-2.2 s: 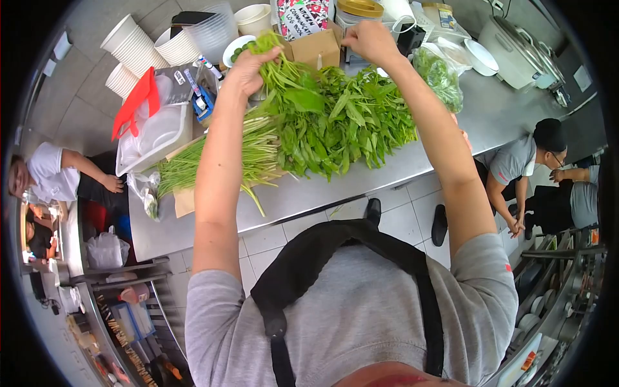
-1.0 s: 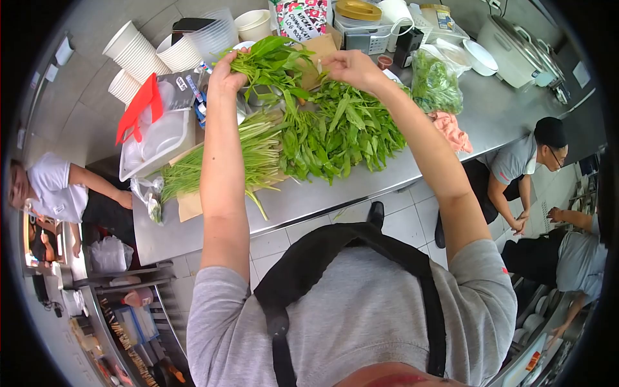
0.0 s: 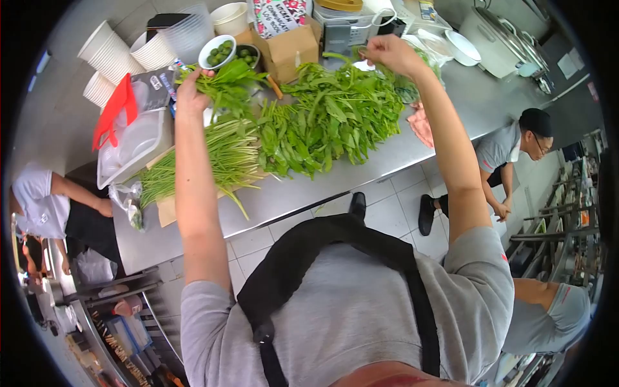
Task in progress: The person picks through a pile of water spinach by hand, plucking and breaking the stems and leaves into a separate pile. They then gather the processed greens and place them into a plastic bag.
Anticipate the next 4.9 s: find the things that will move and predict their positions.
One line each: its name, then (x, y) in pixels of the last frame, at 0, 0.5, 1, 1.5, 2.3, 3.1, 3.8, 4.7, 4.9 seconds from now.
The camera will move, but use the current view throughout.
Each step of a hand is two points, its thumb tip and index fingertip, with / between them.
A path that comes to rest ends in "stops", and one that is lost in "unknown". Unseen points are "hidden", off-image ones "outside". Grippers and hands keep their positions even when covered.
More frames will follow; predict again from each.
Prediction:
bunch of water spinach: (224, 85) (326, 95) (280, 62) (302, 69) (464, 83) (490, 155) (462, 180) (448, 78) (451, 72)
clear plastic bag of greens: (418, 77) (418, 77) (418, 77) (418, 77) (418, 77) (413, 94) (424, 88) (431, 80) (429, 78)
left hand: (199, 65)/(202, 64) (324, 57)/(328, 59) (264, 30)/(269, 28) (307, 36)/(311, 27) (419, 28)/(409, 17) (394, 56)/(394, 46) (424, 101)/(421, 91) (439, 86)/(444, 54) (440, 70)/(450, 37)
right hand: (367, 52)/(374, 57) (356, 40)/(348, 41) (363, 73)/(363, 70) (295, 68)/(306, 46) (477, 80)/(470, 82) (505, 152)/(500, 149) (482, 176)/(478, 172) (465, 83)/(462, 83) (463, 73)/(462, 72)

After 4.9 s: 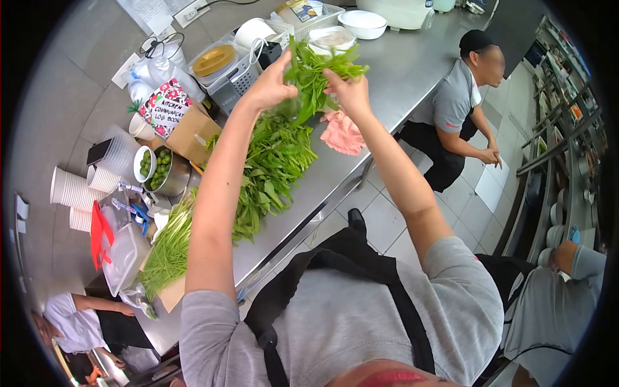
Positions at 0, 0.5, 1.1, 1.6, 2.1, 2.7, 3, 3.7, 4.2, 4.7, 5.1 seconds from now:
bunch of water spinach: (317, 74) (323, 91) (327, 95) hidden hidden hidden hidden hidden hidden hidden hidden
clear plastic bag of greens: (302, 95) (320, 74) (326, 83) (312, 102) stops
pile of leafy water spinach: (263, 172) (263, 172) (263, 172) (263, 172) (254, 171) (252, 173) (243, 176) (218, 198) stops
bunch of water spinach: hidden hidden hidden hidden hidden hidden hidden (188, 182) (183, 174) (207, 203) (218, 222)
left hand: (296, 85)/(292, 40) (302, 69)/(325, 29) (284, 89)/(304, 58) (170, 184)/(156, 165) (186, 230)/(188, 220) (200, 192)/(201, 186) (195, 184)/(196, 184) (178, 169)/(177, 165) (163, 160)/(163, 155) (200, 195)/(202, 193) (214, 219)/(216, 218)
right hand: (330, 65)/(331, 63) (306, 82)/(301, 79) (329, 103)/(331, 94) (288, 135)/(281, 135) (219, 205)/(213, 210) (243, 188)/(242, 191) (237, 193)/(236, 196) (224, 185)/(221, 186) (175, 166)/(177, 159) (209, 167)/(210, 167) (189, 137)/(186, 134)

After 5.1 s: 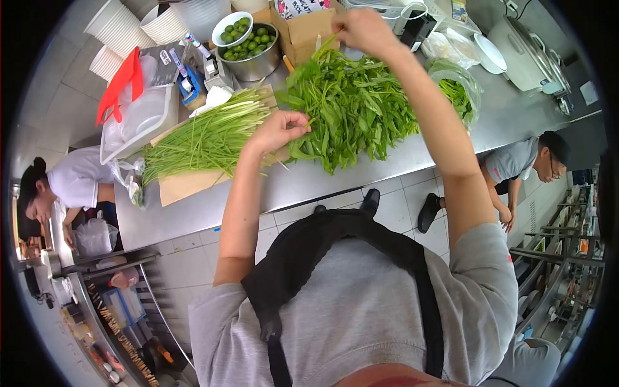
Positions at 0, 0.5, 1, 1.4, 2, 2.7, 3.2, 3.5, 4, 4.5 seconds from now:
bunch of water spinach: (308, 134) (314, 51) (300, 69) (283, 53) (281, 51) (259, 92) (280, 94) (280, 93) (265, 96) (294, 69)
left hand: (306, 128)/(307, 128) (320, 30)/(316, 23) (289, 46)/(290, 40) (269, 37)/(274, 27) (255, 30)/(263, 18) (239, 56)/(247, 55) (270, 58)/(276, 59) (283, 63)/(287, 60) (272, 60)/(279, 59) (308, 36)/(311, 40)
right hand: (342, 32)/(340, 28) (324, 29)/(326, 19) (342, 32)/(337, 29) (323, 72)/(314, 63) (292, 39)/(290, 36) (325, 96)/(320, 98) (335, 87)/(328, 90) (336, 66)/(330, 66) (321, 34)/(320, 29) (315, 35)/(309, 18)

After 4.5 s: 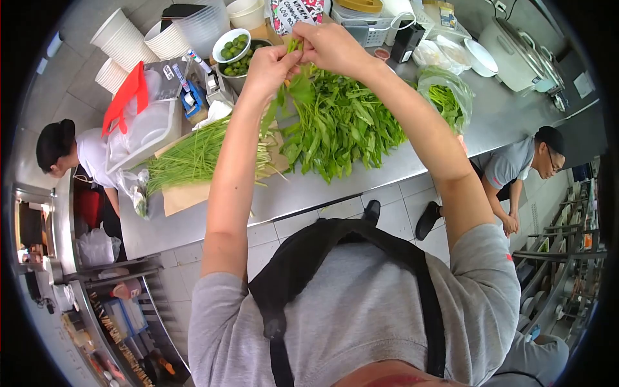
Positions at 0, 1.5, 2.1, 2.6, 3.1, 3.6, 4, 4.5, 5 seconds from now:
bunch of water spinach: (288, 82) (294, 105) (275, 103) (270, 99) (254, 109) (276, 97) (295, 83) (257, 104) (245, 117)
left hand: (301, 51)/(304, 55) (297, 77)/(297, 76) (279, 74)/(283, 72) (264, 66)/(270, 67) (243, 77)/(250, 75) (283, 60)/(290, 59) (307, 51)/(312, 51) (262, 75)/(266, 76) (247, 86)/(250, 85)
right hand: (307, 50)/(300, 34) (302, 87)/(302, 83) (317, 78)/(316, 67) (308, 90)/(307, 85) (308, 93)/(310, 90) (319, 37)/(326, 35) (311, 45)/(309, 43) (325, 53)/(316, 51) (298, 96)/(300, 89)

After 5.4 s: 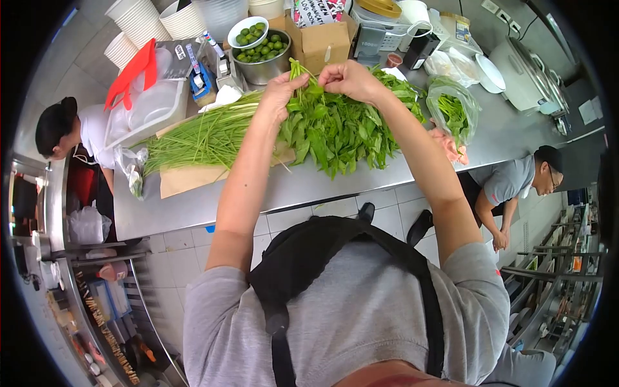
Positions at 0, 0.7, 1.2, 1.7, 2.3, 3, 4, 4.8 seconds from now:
bunch of water spinach: (300, 99) (285, 91) (273, 77) (294, 78) (311, 101) (314, 99) (305, 85) (288, 61)
left hand: (307, 71)/(309, 73) (300, 66)/(302, 66) (277, 48)/(284, 47) (302, 50)/(305, 55) (322, 84)/(320, 81) (327, 77)/(321, 76) (318, 57)/(312, 57) (293, 28)/(292, 30)
right hand: (326, 86)/(321, 83) (334, 74)/(319, 69) (309, 61)/(306, 55) (321, 55)/(319, 56) (339, 60)/(338, 63) (338, 52)/(338, 43) (328, 65)/(332, 67) (347, 48)/(346, 44)

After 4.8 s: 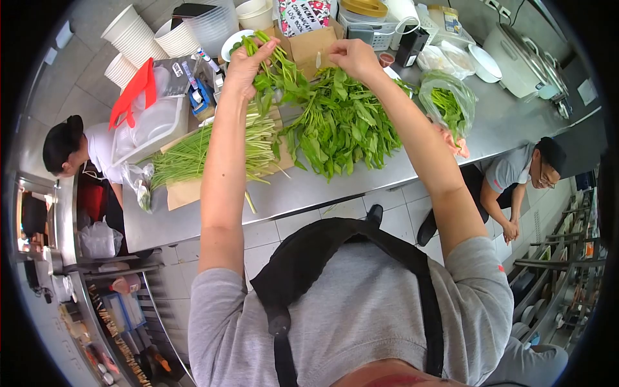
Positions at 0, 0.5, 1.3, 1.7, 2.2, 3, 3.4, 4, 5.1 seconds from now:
bunch of water spinach: (275, 72) (262, 69) (267, 104) (275, 92) (290, 86) (272, 82) (262, 78) (257, 89) (314, 99)
left hand: (275, 40)/(275, 41) (248, 34)/(252, 36) (275, 70)/(278, 73) (280, 57)/(285, 59) (295, 60)/(298, 58) (280, 54)/(279, 54) (261, 46)/(260, 49) (245, 52)/(253, 59) (324, 73)/(320, 73)
right hand: (332, 52)/(332, 49) (322, 60)/(322, 57) (320, 89)/(314, 87) (298, 110)/(301, 104) (308, 76)/(307, 74) (310, 66)/(306, 65) (320, 80)/(318, 78) (333, 83)/(332, 80) (319, 65)/(321, 72)

